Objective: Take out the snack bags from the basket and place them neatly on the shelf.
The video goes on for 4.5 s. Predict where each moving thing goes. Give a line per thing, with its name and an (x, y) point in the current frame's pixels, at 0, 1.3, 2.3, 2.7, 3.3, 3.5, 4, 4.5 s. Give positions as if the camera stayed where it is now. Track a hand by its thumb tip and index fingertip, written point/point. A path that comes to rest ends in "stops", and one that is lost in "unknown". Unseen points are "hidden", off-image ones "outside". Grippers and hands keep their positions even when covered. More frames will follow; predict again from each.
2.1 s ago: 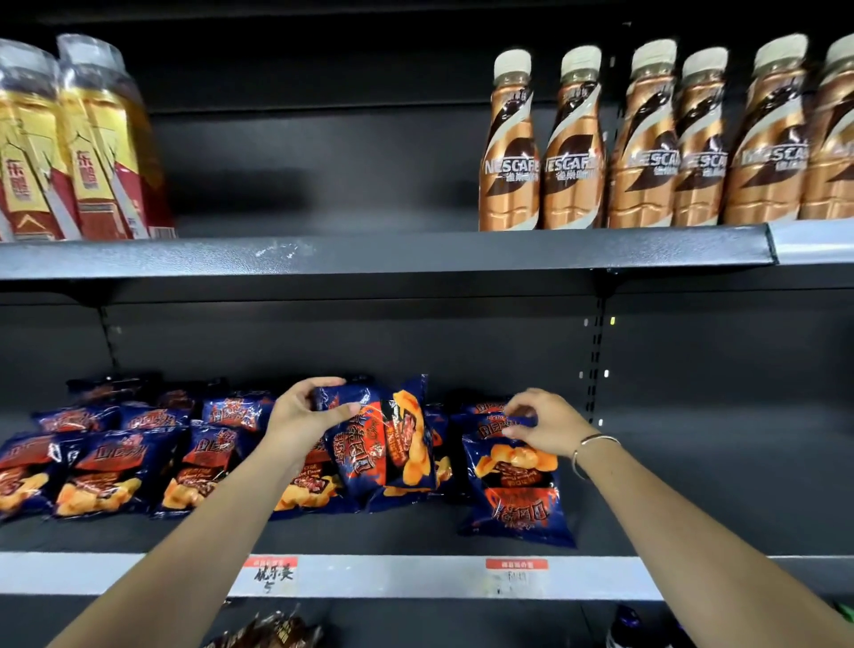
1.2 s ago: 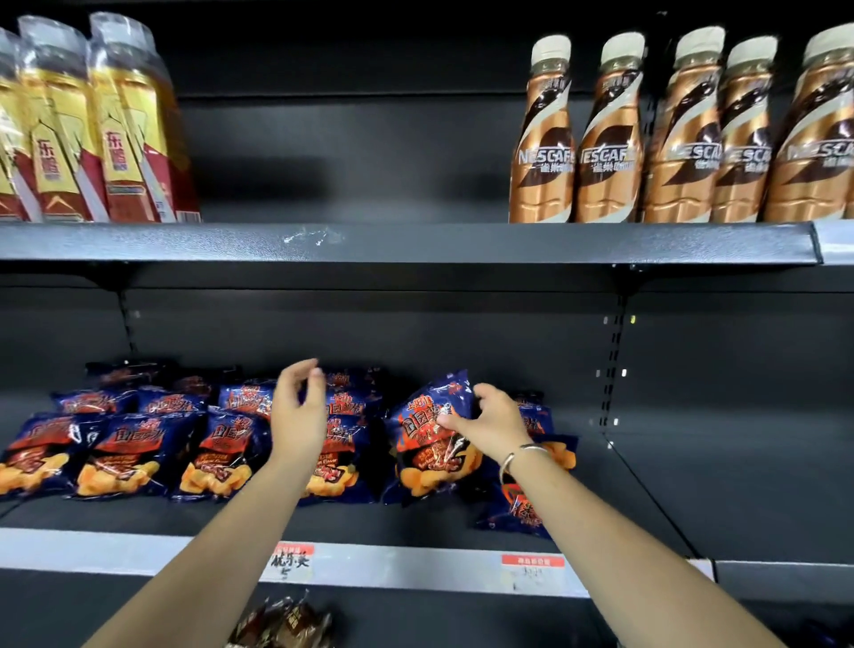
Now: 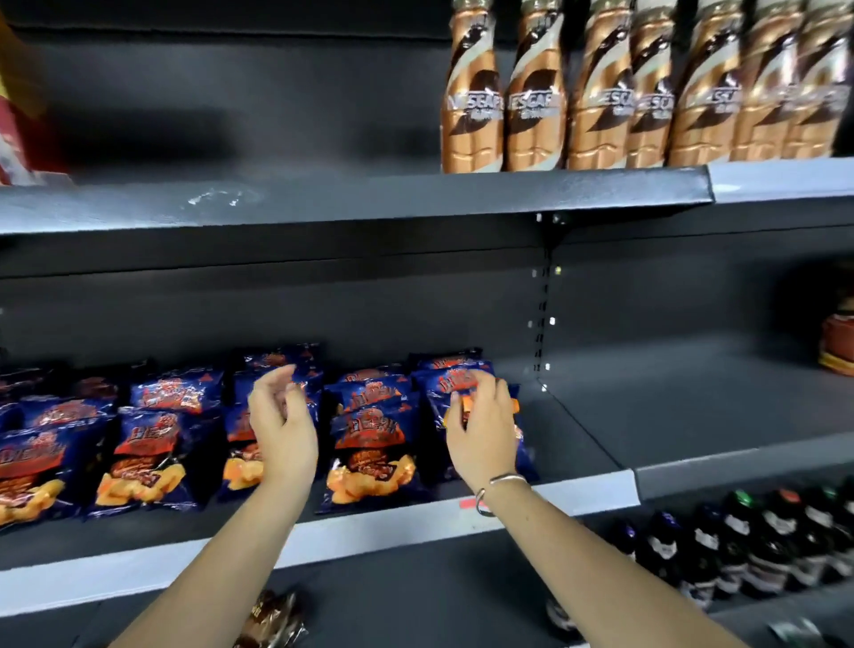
blue snack bag: hidden outside outside outside outside outside outside (739, 348)
blue snack bag: hidden outside outside outside outside outside outside (658, 395)
left hand: (290, 387)/(292, 366) outside outside outside outside outside outside/(834, 558) (628, 384)/(613, 351)
right hand: (456, 391)/(469, 373) outside outside outside outside outside outside (767, 394)/(769, 386)

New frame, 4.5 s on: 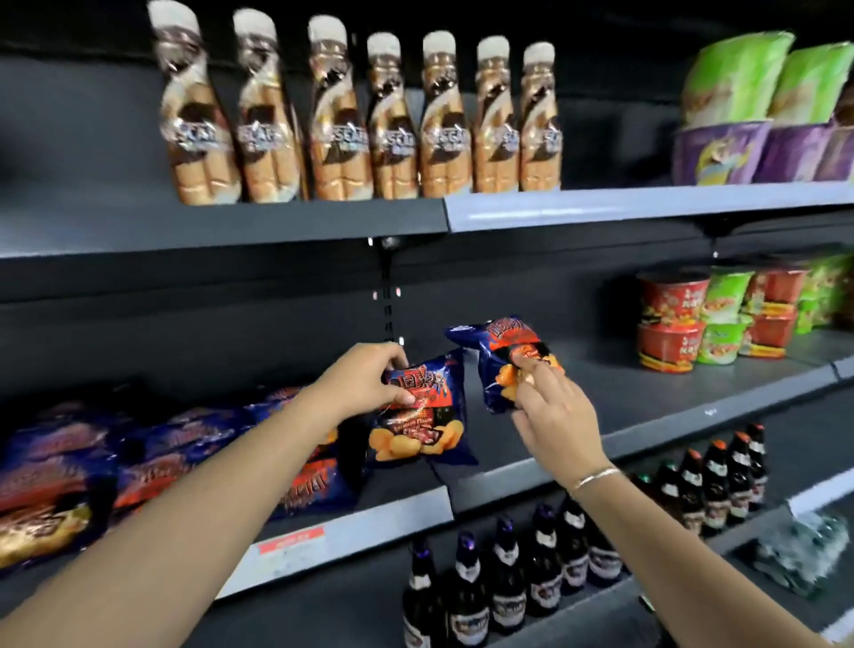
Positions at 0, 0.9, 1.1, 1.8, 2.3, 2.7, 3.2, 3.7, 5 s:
blue snack bag: (511, 358) (443, 375) (443, 375) (449, 374) (450, 382) stops
blue snack bag: (418, 412) (375, 395) (375, 397) (372, 381) (381, 387) stops
left hand: (416, 401)/(409, 370) (375, 374)/(366, 357) (374, 379)/(367, 352) (426, 370)/(428, 356) (589, 498)/(599, 491) (639, 627)/(646, 624) outside outside outside
right hand: (523, 400)/(521, 392) (450, 426)/(434, 408) (451, 419)/(429, 400) (493, 401)/(469, 378) (708, 542)/(686, 515) outside outside outside outside

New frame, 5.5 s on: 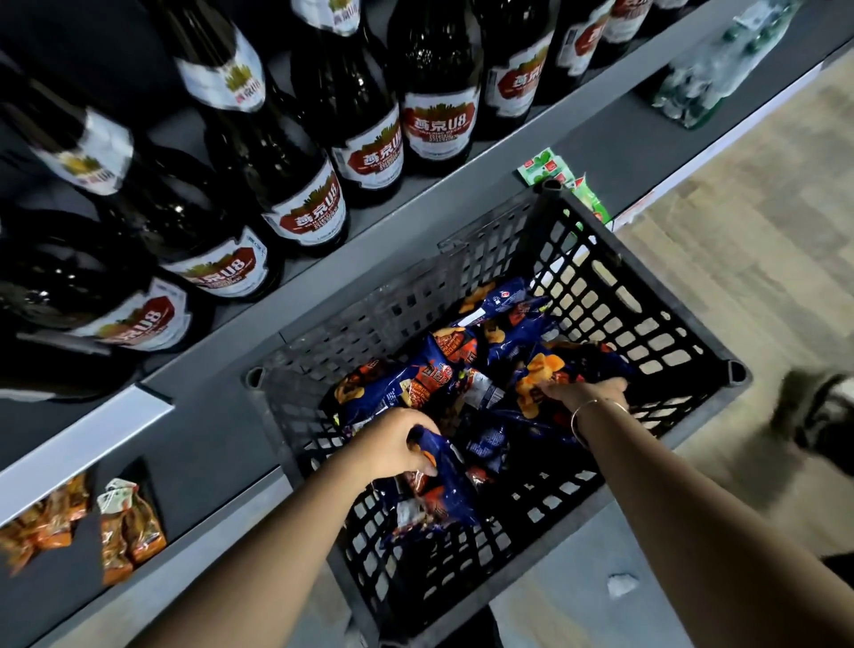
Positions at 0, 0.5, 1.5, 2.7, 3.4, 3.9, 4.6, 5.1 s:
blue snack bag: (443, 474) (427, 464) hidden hidden hidden hidden hidden hidden
blue snack bag: (547, 385) (570, 353) hidden hidden hidden hidden hidden hidden
left hand: (437, 471)/(440, 436) (416, 450)/(395, 432) unknown
right hand: (544, 381)/(605, 387) (563, 344)/(642, 342) unknown

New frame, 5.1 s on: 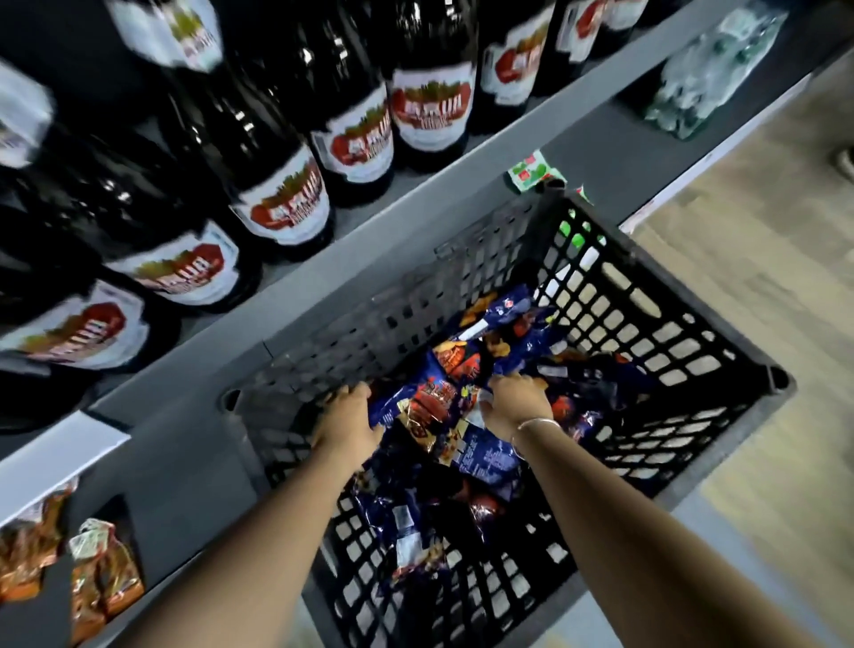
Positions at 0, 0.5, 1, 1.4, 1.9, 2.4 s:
blue snack bag: (418, 405) (424, 409) (424, 409) (409, 427) hidden hidden
blue snack bag: (483, 448) (483, 451) (491, 440) (511, 440) hidden hidden
left hand: (382, 423)/(367, 393) (372, 428)/(375, 400) (355, 423)/(375, 389) (338, 424)/(369, 375) unknown
right hand: (484, 390)/(494, 386) (492, 406)/(495, 391) (511, 399)/(507, 398) (548, 376)/(532, 391) unknown

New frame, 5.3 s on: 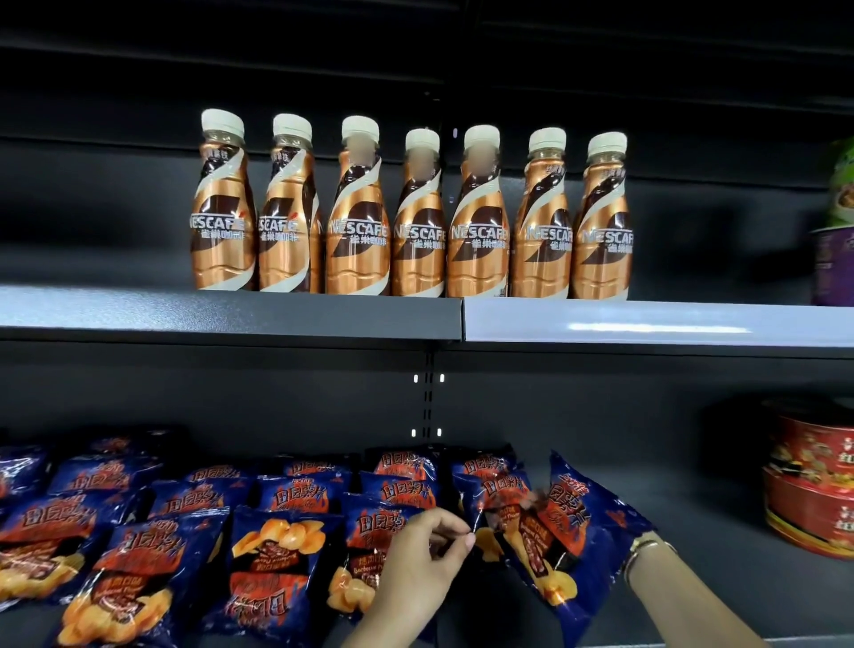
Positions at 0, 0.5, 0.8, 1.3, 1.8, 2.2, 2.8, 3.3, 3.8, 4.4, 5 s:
blue snack bag: hidden (583, 550) (575, 557) (529, 530) (508, 547) (500, 554) stops
left hand: (474, 535)/(476, 532) (517, 551)/(515, 527) (507, 547)/(499, 544) (478, 538)/(472, 540) (384, 500)/(393, 482) (359, 513)/(367, 487) outside outside outside outside outside

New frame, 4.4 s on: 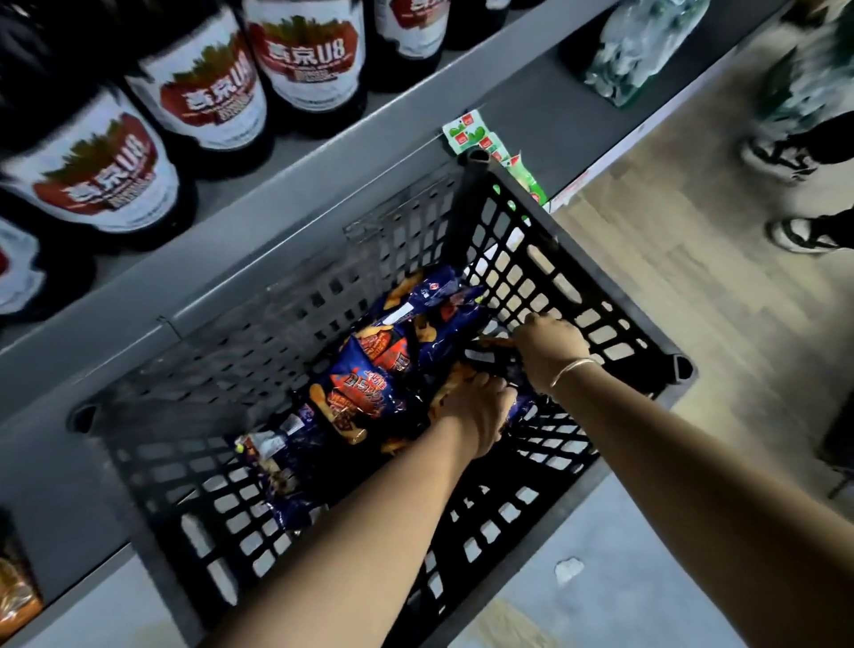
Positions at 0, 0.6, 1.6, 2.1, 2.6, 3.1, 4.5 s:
blue snack bag: (500, 355) (517, 346) hidden hidden hidden hidden hidden
right hand: (524, 355)/(522, 341) (552, 339)/(549, 332) unknown

